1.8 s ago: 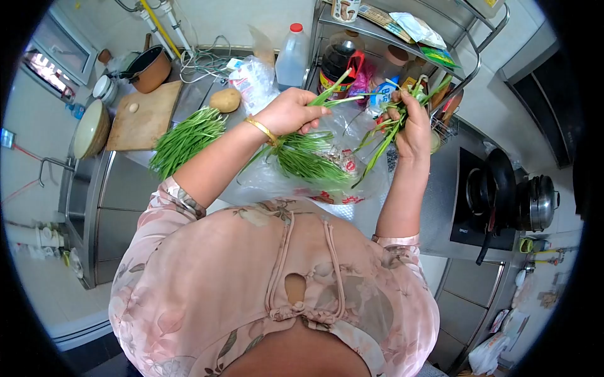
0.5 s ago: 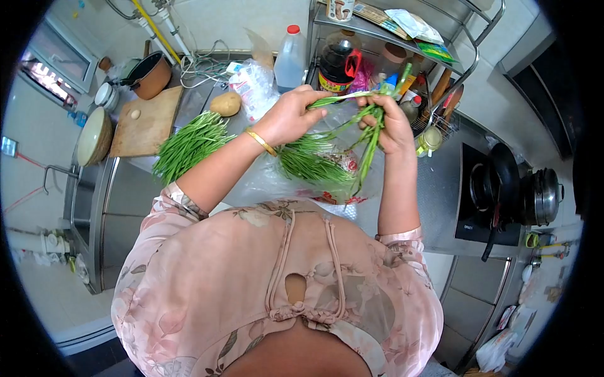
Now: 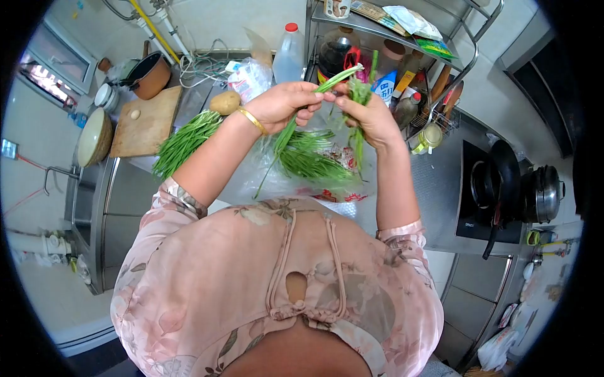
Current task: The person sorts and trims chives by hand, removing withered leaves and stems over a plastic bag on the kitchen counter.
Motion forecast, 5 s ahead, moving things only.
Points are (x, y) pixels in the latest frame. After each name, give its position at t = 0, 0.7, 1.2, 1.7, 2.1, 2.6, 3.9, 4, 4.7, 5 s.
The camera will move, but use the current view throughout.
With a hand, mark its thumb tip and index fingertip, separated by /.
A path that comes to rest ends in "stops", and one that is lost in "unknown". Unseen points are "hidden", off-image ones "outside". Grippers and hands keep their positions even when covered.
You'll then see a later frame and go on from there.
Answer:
handful of withered chive trimmings: (360, 97) (353, 94) (380, 89) (319, 97) (291, 86) (326, 71) (325, 57) (324, 61) (301, 89) (348, 113)
few chive stalks: (304, 107) (286, 102) (266, 88) (254, 72) (256, 75) (261, 74) (268, 78) (265, 78) (257, 80) (221, 93)
left hand: (322, 95)/(329, 102) (304, 71)/(314, 76) (293, 73)/(294, 84) (249, 22)/(261, 25) (253, 27)/(262, 31) (245, 32)/(247, 36) (246, 39)/(251, 43) (243, 38)/(247, 43) (236, 42)/(241, 47) (210, 48)/(215, 53)
right hand: (338, 99)/(335, 91) (344, 81)/(340, 81) (386, 61)/(382, 67) (302, 118)/(302, 111) (269, 95)/(272, 95) (305, 70)/(305, 69) (308, 55)/(304, 60) (304, 62)/(303, 67) (287, 96)/(289, 100) (340, 107)/(337, 107)

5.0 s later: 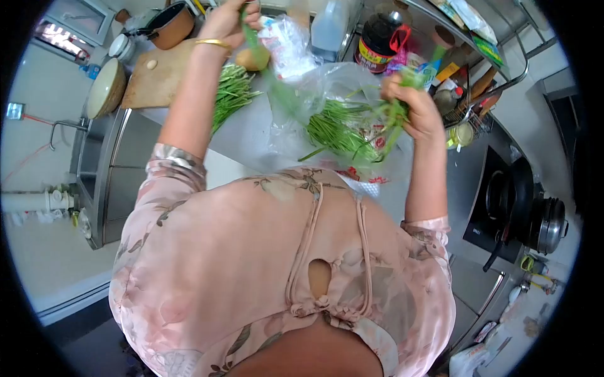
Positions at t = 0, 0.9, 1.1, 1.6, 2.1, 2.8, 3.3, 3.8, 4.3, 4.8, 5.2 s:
handful of withered chive trimmings: (401, 97) (391, 184) (386, 202) (393, 198) (395, 150) (455, 77) (343, 19) (328, 16) (312, 20) (324, 41) (361, 51)
thick bunch of chives: hidden hidden hidden (341, 120) (348, 116) (330, 7) (288, 13) (253, 14) (261, 15) (268, 19) (282, 21)
left hand: outside/(254, 3) (339, 137)/(348, 130) (345, 159)/(354, 152) (343, 138)/(349, 130) (354, 126)/(356, 121) outside outside outside outside outside outside
right hand: (395, 88)/(390, 87) (368, 181)/(369, 170) (364, 197)/(366, 191) (376, 182)/(382, 174) (383, 147)/(382, 144) (437, 73)/(434, 65) (314, 25)/(307, 16) (304, 17)/(308, 20) (289, 22)/(291, 21) (303, 44)/(307, 46) (336, 41)/(338, 46)

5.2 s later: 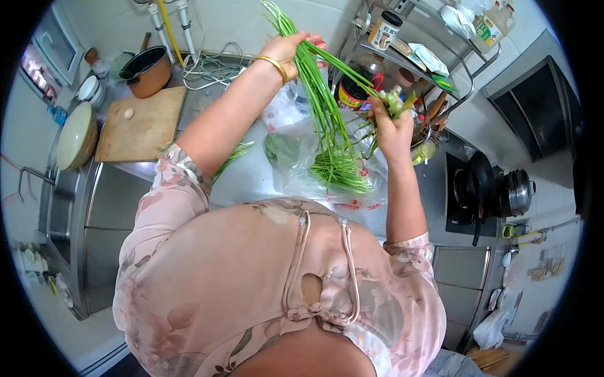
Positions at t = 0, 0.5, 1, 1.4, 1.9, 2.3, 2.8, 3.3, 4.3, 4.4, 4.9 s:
handful of withered chive trimmings: (390, 107) (379, 101) (371, 96) (378, 84) (349, 102) (348, 104) (385, 98) (356, 87) (336, 103) (339, 103) (360, 125)
thick bunch of chives: (311, 77) (325, 78) (320, 84) (323, 84) (319, 82) (324, 82) (324, 88) (323, 88) (320, 82) stops
left hand: (304, 30)/(313, 34) (312, 39)/(319, 42) (323, 55)/(325, 56) (327, 56)/(329, 59) (321, 58)/(326, 62) (330, 61)/(333, 64) (323, 60)/(326, 65) (327, 60)/(333, 62) (313, 52)/(318, 56) (311, 51)/(317, 55) (307, 50)/(308, 52)
right hand: (374, 100)/(371, 103) (364, 110)/(369, 101) (357, 98)/(356, 101) (368, 89)/(367, 82) (343, 108)/(349, 100) (350, 108)/(353, 99) (386, 107)/(389, 98) (340, 99)/(344, 96) (328, 116)/(336, 106) (327, 109)/(329, 106) (350, 132)/(347, 133)

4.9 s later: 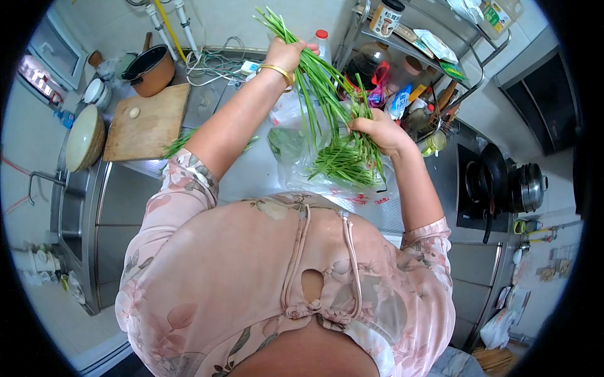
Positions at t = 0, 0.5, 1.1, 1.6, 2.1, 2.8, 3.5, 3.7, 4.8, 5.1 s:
handful of withered chive trimmings: (361, 118) (409, 138) (326, 77) (327, 75) (360, 79) (352, 89) (386, 80) (392, 82) (357, 88) (357, 86)
thick bunch of chives: (314, 74) (313, 76) (310, 64) (311, 60) (320, 76) (316, 77) (313, 85) stops
left hand: (302, 40)/(305, 42) (298, 41)/(301, 43) (305, 39)/(302, 39) (315, 43)/(317, 47) (313, 38)/(322, 44) (304, 29)/(314, 36) (309, 38)/(318, 47) (300, 35)/(309, 43) (301, 36)/(310, 45) (304, 38)/(314, 46)
right hand: (350, 125)/(347, 126) (408, 143)/(406, 139) (322, 83)/(328, 77) (325, 88)/(330, 82) (342, 88)/(355, 88) (343, 99)/(345, 94) (374, 70)/(372, 70) (376, 83)/(370, 75) (346, 97)/(344, 92) (338, 93)/(340, 93)

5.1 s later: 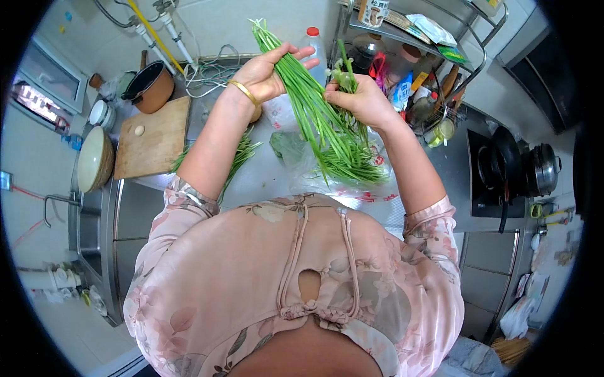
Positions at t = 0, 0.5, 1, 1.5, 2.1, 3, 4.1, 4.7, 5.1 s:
handful of withered chive trimmings: (345, 85) (376, 75) (335, 95) (342, 90) (381, 86) (350, 107) (340, 96) (405, 92) (361, 96)
thick bunch of chives: (301, 87) (297, 90) (300, 84) (302, 84) (299, 85) (293, 80) stops
left hand: (285, 42)/(296, 48) (289, 48)/(298, 58) (290, 47)/(301, 55) (294, 48)/(305, 56) (275, 46)/(283, 51) (269, 50)/(277, 55) (267, 40)/(275, 45) (255, 44)/(261, 47) (257, 44)/(264, 48)
right hand: (326, 95)/(329, 94) (359, 73)/(358, 73) (325, 106)/(327, 98) (331, 101)/(330, 98) (368, 90)/(366, 86) (337, 118)/(341, 111) (324, 107)/(325, 109) (392, 90)/(392, 94) (350, 110)/(348, 105)

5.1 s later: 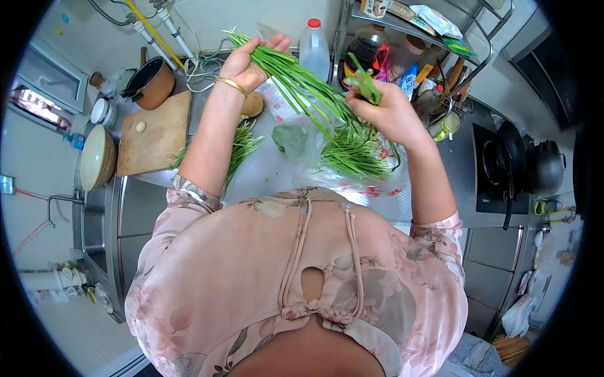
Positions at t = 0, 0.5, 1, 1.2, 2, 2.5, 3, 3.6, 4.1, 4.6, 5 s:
handful of withered chive trimmings: (364, 90) (346, 84) (348, 86) (349, 88) (386, 77) (329, 72) (301, 75) (320, 74) (429, 128) (411, 171) (428, 197)
thick bunch of chives: (291, 74) (285, 75) (280, 78) (281, 79) (277, 91) (275, 100) (276, 98) (268, 107) (209, 145) (213, 143) (213, 143)
left hand: (255, 37)/(262, 41) (253, 38)/(261, 43) (256, 38)/(265, 45) (258, 41)/(267, 48) (267, 53)/(273, 57) (265, 64)/(278, 62) (272, 63)/(287, 62) (263, 66)/(276, 68) (208, 132)/(204, 121) (338, 162)/(342, 155) (356, 151)/(357, 142)
right hand: (353, 104)/(351, 99) (333, 100)/(333, 98) (336, 96)/(336, 97) (337, 99)/(337, 98) (376, 74)/(371, 75) (311, 83)/(312, 83) (281, 91)/(280, 77) (302, 89)/(305, 87) (418, 122)/(420, 121) (401, 170)/(405, 167) (419, 194)/(421, 191)

